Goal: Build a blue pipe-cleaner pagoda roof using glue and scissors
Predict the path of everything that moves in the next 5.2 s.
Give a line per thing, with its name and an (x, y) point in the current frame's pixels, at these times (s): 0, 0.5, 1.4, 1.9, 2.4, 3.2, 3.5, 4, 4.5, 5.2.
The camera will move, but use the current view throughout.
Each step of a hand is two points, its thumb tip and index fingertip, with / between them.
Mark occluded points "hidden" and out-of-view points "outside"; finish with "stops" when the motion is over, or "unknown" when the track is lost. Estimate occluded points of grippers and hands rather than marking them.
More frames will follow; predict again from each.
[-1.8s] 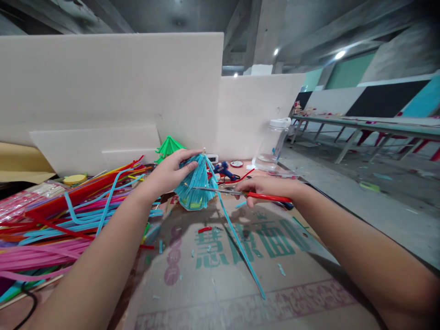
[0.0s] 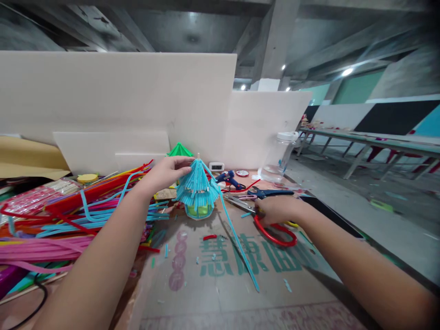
red-handled scissors: (260, 218) (256, 218) (255, 218) (254, 217) (253, 217) (256, 216) (254, 217) (254, 217) (264, 203) (272, 191)
long blue pipe cleaner: (238, 243) (239, 245) (242, 245) (245, 256) (235, 238) (247, 252) (253, 260) (251, 258) (248, 247) (248, 249)
left hand: (197, 168)/(200, 161) (199, 172)/(199, 166) (196, 170)/(195, 173) (198, 160)/(197, 161) (193, 158)/(189, 157) unknown
right hand: (261, 223)/(259, 215) (257, 220)/(252, 211) (256, 221)/(251, 210) (257, 221)/(249, 209) (255, 220)/(248, 208) (258, 222)/(251, 211) (257, 221)/(249, 208) (255, 220)/(248, 209) (258, 209)/(256, 201) (265, 200)/(253, 188)

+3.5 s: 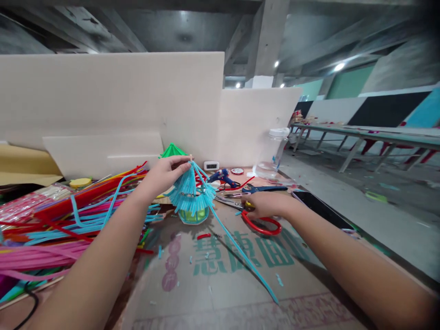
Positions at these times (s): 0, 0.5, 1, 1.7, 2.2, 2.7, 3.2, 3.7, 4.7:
red-handled scissors: (247, 214) (247, 213) (257, 199) (262, 187) (263, 184) (255, 200) (245, 208) stops
long blue pipe cleaner: (244, 256) (244, 254) (243, 243) (243, 245) (241, 236) (243, 241) (244, 241) (244, 244) (247, 249)
left hand: (194, 164)/(194, 160) (194, 166)/(194, 164) (194, 164)/(194, 163) (193, 165)/(195, 162) (191, 185)/(194, 161) (191, 185)/(193, 175) (178, 192)/(185, 187) (183, 194)/(185, 190) (172, 188)/(173, 184)
right hand: (250, 218)/(243, 205) (249, 216)/(242, 206) (250, 206)/(249, 198) (255, 196)/(245, 185) (255, 191)/(250, 183) (248, 205)/(246, 194) (246, 211)/(239, 198) (246, 211)/(240, 201) (246, 210)/(237, 198)

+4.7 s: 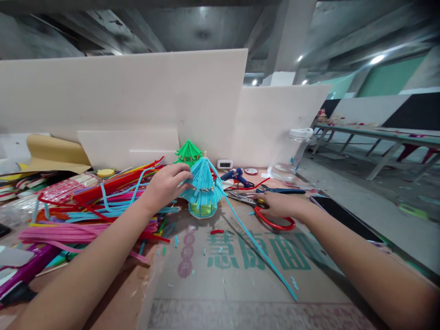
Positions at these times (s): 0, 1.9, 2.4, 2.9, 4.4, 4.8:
blue pipe-cleaner pagoda: (203, 187) (201, 187) (202, 187) (205, 188) (216, 193) (217, 192)
red-handled scissors: (260, 210) (259, 210) (258, 209) (285, 197) (265, 208) (267, 211)
left hand: (190, 183)/(191, 179) (197, 187)/(193, 164) (195, 184)/(194, 164) (194, 178)/(198, 166) (205, 200)/(214, 171) (205, 198)/(213, 171)
right hand: (260, 211)/(251, 198) (261, 211)/(250, 198) (260, 211)/(249, 199) (277, 206)/(266, 197) (263, 221)/(256, 214) (265, 221)/(256, 219)

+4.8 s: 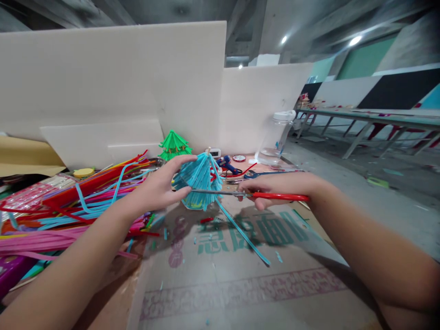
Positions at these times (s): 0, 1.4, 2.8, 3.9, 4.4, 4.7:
red-handled scissors: (252, 194) (252, 191) (244, 191) (239, 192) (262, 193) (254, 194)
right hand: (250, 205)/(243, 203) (255, 205)/(242, 197) (238, 198)/(232, 197) (236, 205)/(230, 199) (262, 206)/(245, 194) unknown

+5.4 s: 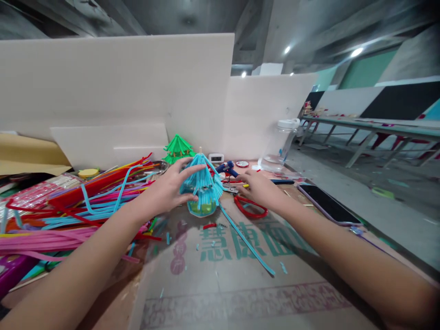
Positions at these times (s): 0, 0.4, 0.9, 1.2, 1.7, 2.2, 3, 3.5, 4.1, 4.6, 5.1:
blue pipe-cleaner pagoda: (201, 185) (201, 185) (205, 185) (205, 183) (197, 181) (196, 182) (195, 181) (197, 180) (197, 176) (198, 170) (195, 170)
left hand: (197, 196)/(205, 166) (200, 195)/(206, 167) (200, 194)/(213, 173) (201, 193)/(213, 174) (198, 192)/(201, 162) (188, 172)/(190, 155) (190, 181)/(192, 174) (187, 181)/(192, 180) (188, 175)/(187, 175) (193, 171)/(190, 170) (188, 162)/(182, 178)
right hand: (237, 189)/(234, 183) (206, 185)/(207, 198) (208, 188)/(211, 199) (207, 194)/(211, 201) (217, 195)/(225, 205) (220, 189)/(222, 193) (219, 189)/(220, 193) (219, 187)/(217, 185) (203, 162)/(202, 164) (209, 160)/(210, 164) (206, 161)/(208, 165)

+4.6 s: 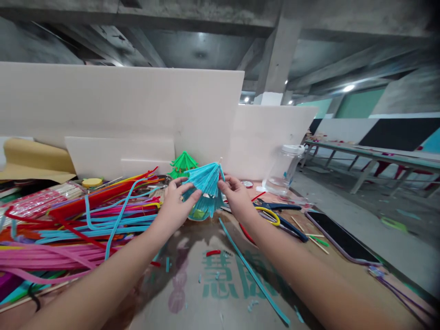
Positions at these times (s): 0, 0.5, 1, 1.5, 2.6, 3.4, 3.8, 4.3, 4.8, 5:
blue pipe-cleaner pagoda: (206, 191) (204, 191) (201, 193) (209, 188) (210, 191) (204, 206) stops
left hand: (200, 191)/(197, 189) (197, 182)/(190, 198) (189, 184)/(185, 196) (201, 185)/(197, 197) (197, 189)/(195, 196) (192, 184)/(191, 177) (192, 187)/(188, 179) (186, 181)/(186, 177) (199, 205)/(197, 178) (194, 199)/(193, 180)
right hand: (218, 182)/(217, 184) (215, 182)/(216, 186) (212, 185)/(213, 189) (222, 176)/(222, 178) (219, 177)/(222, 180) (213, 185)/(212, 186) (211, 186)/(215, 189) (214, 186)/(215, 186) (215, 187)/(214, 186) (215, 192)/(214, 191)

